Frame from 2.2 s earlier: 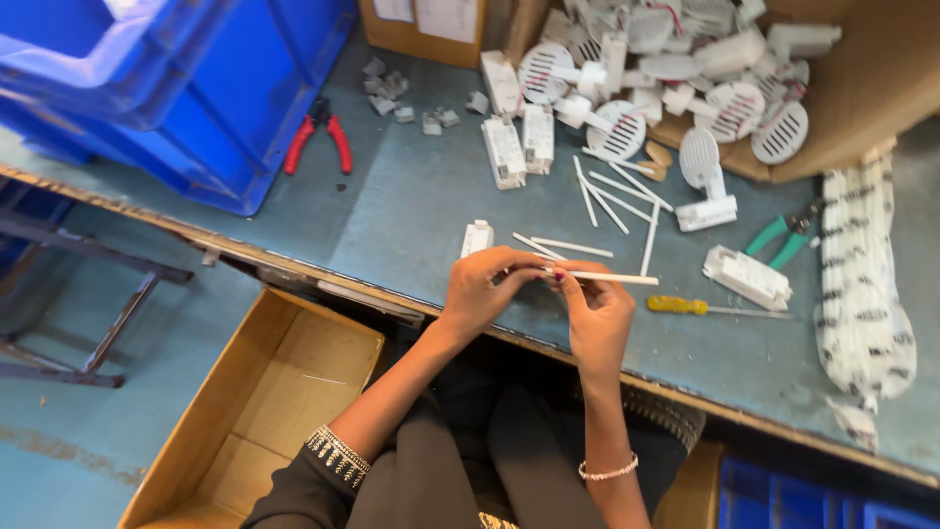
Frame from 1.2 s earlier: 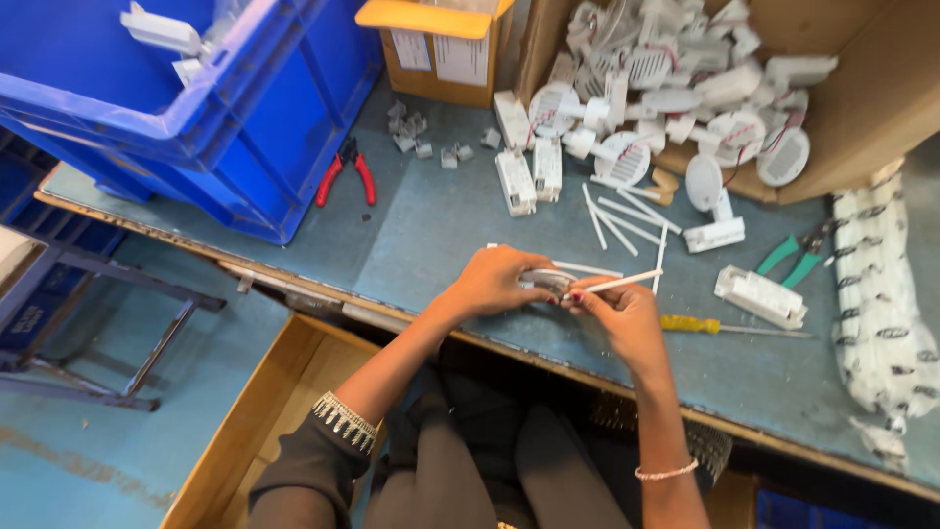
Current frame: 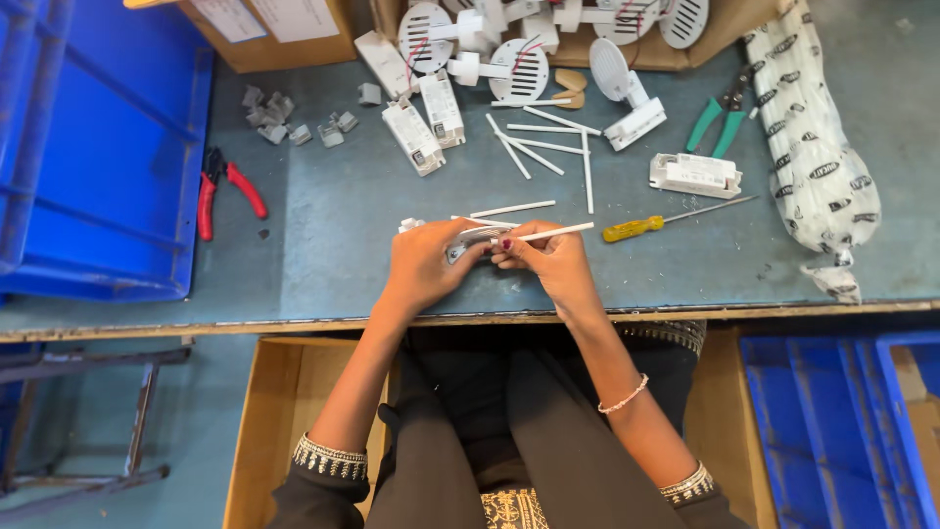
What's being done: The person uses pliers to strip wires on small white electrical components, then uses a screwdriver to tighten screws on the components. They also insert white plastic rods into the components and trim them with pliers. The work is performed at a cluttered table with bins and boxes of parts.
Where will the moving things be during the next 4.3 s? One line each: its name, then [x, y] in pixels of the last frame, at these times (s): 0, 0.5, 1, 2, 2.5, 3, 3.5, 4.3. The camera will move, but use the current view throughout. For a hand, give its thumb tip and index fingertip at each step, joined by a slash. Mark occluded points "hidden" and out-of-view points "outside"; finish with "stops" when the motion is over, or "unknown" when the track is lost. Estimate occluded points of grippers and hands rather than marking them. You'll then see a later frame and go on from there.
thin white plastic rod: [546, 234] [530, 239] [537, 235] [515, 205] [503, 216] [488, 213] [505, 216] [501, 237]
left hand: [486, 246]/[483, 227] [479, 263]/[477, 239] [488, 237]/[501, 221] [470, 224]/[478, 206] [468, 228]/[475, 211] [460, 225]/[467, 209] [470, 230]/[479, 213] [472, 234]/[478, 219]
right hand: [510, 240]/[504, 242] [500, 251]/[490, 245] [502, 241]/[495, 244] [491, 235]/[485, 229] [491, 245]/[481, 233] [489, 234]/[480, 221] [487, 231]/[486, 231] [491, 250]/[485, 240]

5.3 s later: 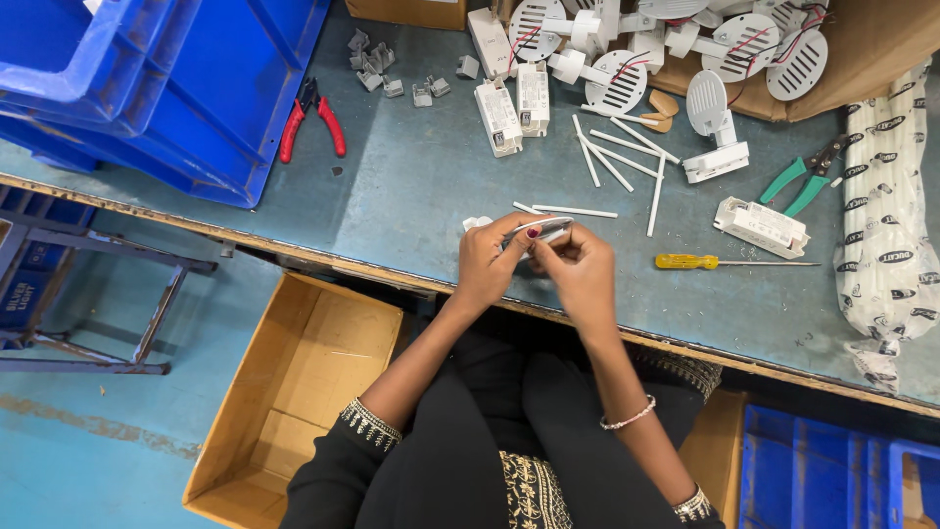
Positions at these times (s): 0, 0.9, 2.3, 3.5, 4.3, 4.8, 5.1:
white lamp fixture with round vented plate: [520, 235] [525, 234] [527, 239] [526, 241] [532, 254] [520, 258] [532, 244]
thin white plastic rod: [543, 240] [549, 240] [554, 240] [556, 254] [570, 267] [556, 259] [555, 256]
left hand: [537, 228]/[547, 216] [542, 228]/[550, 217] [539, 233]/[550, 223] [536, 236]/[544, 225] [555, 278]/[551, 271] [531, 239]/[540, 218] [553, 223]/[565, 187]
right hand: [535, 240]/[535, 239] [561, 245]/[555, 235] [545, 245]/[549, 252] [580, 259]/[573, 256] [587, 263]/[584, 264] [594, 263]/[576, 251] [557, 262]/[547, 250]

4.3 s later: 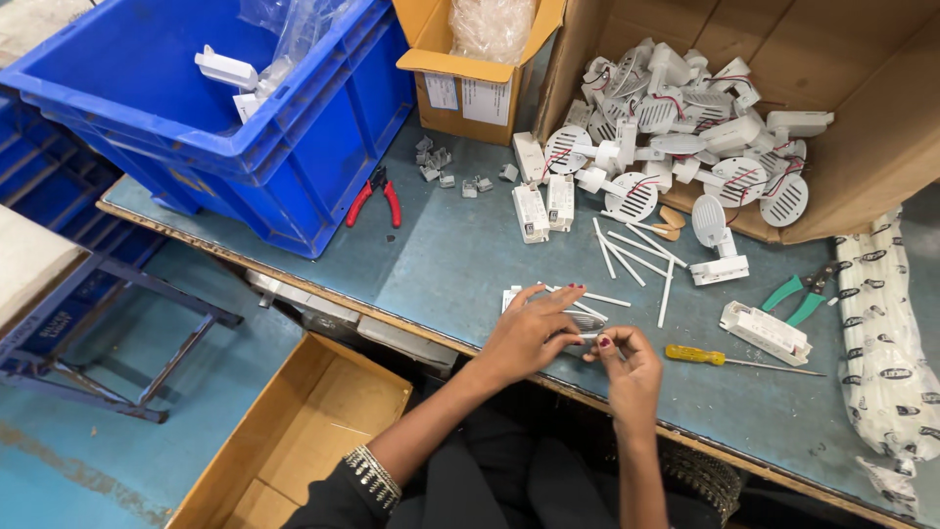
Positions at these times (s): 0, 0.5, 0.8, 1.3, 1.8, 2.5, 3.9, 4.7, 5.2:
white lamp fixture with round vented plate: [555, 319] [543, 323] [555, 310] [555, 301] [548, 294] [547, 294] [556, 306] [567, 312] [552, 319]
thin white plastic rod: [586, 338] [575, 328] [574, 325] [574, 315] [566, 306] [567, 302] [573, 323] [591, 333] [590, 331]
left hand: [574, 343]/[570, 336] [557, 303]/[565, 287] [576, 293]/[589, 266] [561, 286]/[564, 289] [548, 278]/[555, 287] [548, 279]/[554, 286] [567, 299]/[564, 303] [590, 317]/[589, 313] [428, 207]/[373, 152]
right hand: [602, 336]/[599, 337] [608, 335]/[593, 324] [576, 330]/[567, 320] [570, 314]/[566, 307] [558, 308]/[554, 303] [554, 303]/[557, 304] [573, 325]/[572, 316] [596, 334]/[593, 328] [601, 334]/[594, 326]

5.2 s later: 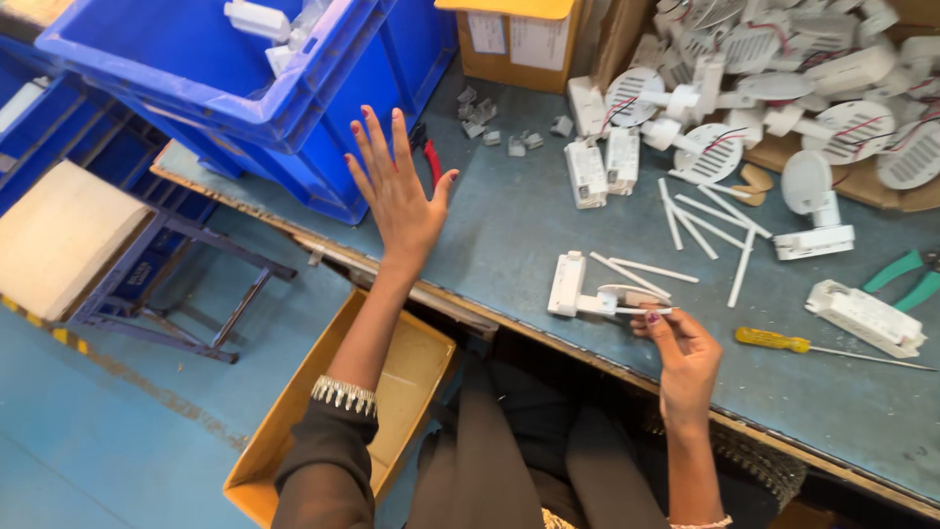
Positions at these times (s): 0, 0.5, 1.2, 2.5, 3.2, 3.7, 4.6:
white lamp fixture with round vented plate: [596, 297] [588, 295] [603, 297] [617, 291] [599, 289] [579, 284] [579, 284]
thin white plastic rod: [640, 310] [634, 310] [644, 311] [643, 307] [689, 313] [698, 310] [669, 296]
red-handled cutting pliers: [429, 156] [429, 156] [442, 160] [758, 304] [758, 304] [735, 299] [763, 347]
left hand: [458, 171]/[393, 111] [468, 167]/[425, 125] [428, 167]/[439, 196] [631, 291]/[636, 287] [686, 324]/[691, 309] [698, 313]/[701, 310] [689, 300]/[686, 308]
right hand: [653, 314]/[645, 304] [650, 315]/[640, 306] [679, 320]/[682, 310] [650, 305]/[643, 302] [708, 309]/[703, 304] [709, 336]/[776, 282] [738, 363]/[733, 367]

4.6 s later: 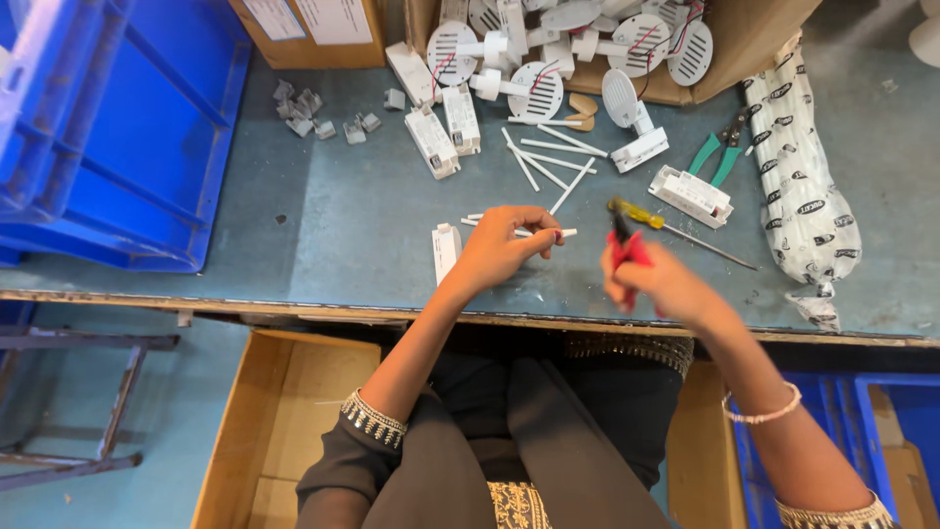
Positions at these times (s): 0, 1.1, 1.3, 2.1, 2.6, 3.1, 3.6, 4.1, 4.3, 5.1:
white lamp fixture with round vented plate: [448, 253] [448, 253] [448, 253] [448, 253] [448, 253] [448, 253] [448, 253] [448, 253] [448, 253] [485, 253]
thin white plastic rod: [540, 234] [543, 227] [543, 227] [545, 227] [549, 229] [547, 226] [543, 226] [548, 227] [549, 236] [550, 209]
red-handled cutting pliers: [629, 253] [592, 256] [594, 256] [594, 260] [594, 264] [594, 259] [587, 267] [594, 258] [616, 263] [621, 237]
left hand: [557, 232]/[558, 240] [558, 227]/[560, 234] [557, 228]/[560, 235] [557, 227]/[560, 232] [562, 229]/[562, 236] [560, 228]/[563, 233] [560, 227]/[561, 234] [562, 228]/[565, 231] [569, 232]/[573, 232] [502, 235]/[506, 226]
right hand: [615, 274]/[613, 278] [578, 274]/[597, 293] [573, 271]/[607, 292] [585, 274]/[606, 292] [573, 282]/[600, 294] [574, 271]/[601, 293] [566, 271]/[580, 300] [575, 269]/[588, 295] [599, 268]/[621, 259] [593, 238]/[606, 216]

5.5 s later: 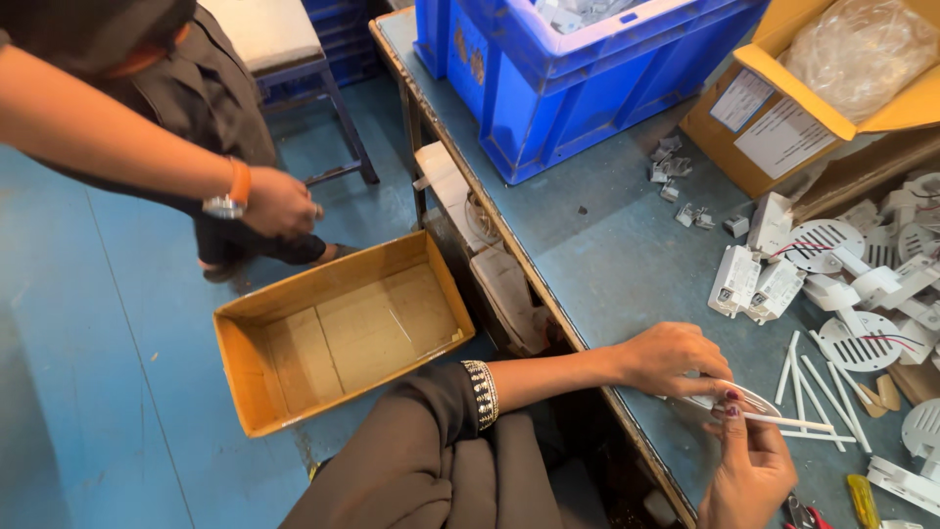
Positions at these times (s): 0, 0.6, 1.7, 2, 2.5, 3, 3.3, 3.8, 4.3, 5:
white lamp fixture with round vented plate: [717, 394] [724, 405] [685, 386] [681, 384] [675, 386] [650, 274] [625, 177] [604, 173] stops
thin white plastic rod: [781, 422] [781, 430] [726, 406] [712, 397] [716, 399] hidden hidden hidden hidden hidden
thin white plastic rod: [815, 436] [815, 436] [815, 436] [815, 436] [815, 436] [815, 436] [815, 436] [840, 459] [865, 477] [893, 477]
white component with labelled rectangular housing: [734, 281] [734, 281] [734, 281] [734, 281] [734, 281] [734, 281] [734, 281] [732, 290] [736, 260] [707, 274]
left hand: [727, 396]/[726, 387] [736, 402]/[731, 392] [722, 387]/[716, 385] [718, 382]/[717, 380] [727, 391]/[725, 388] [675, 271]/[664, 273] [650, 170]/[670, 151] [787, 257]/[791, 240] [722, 268]/[746, 240] [863, 338]/[875, 325]
right hand: [729, 408]/[733, 395] [748, 427]/[750, 411] [722, 415]/[719, 407] [711, 400]/[706, 391] [712, 411]/[711, 402] [791, 463]/[788, 452] outside [741, 430]/[750, 425] [763, 446]/[767, 438] [765, 448]/[769, 444]

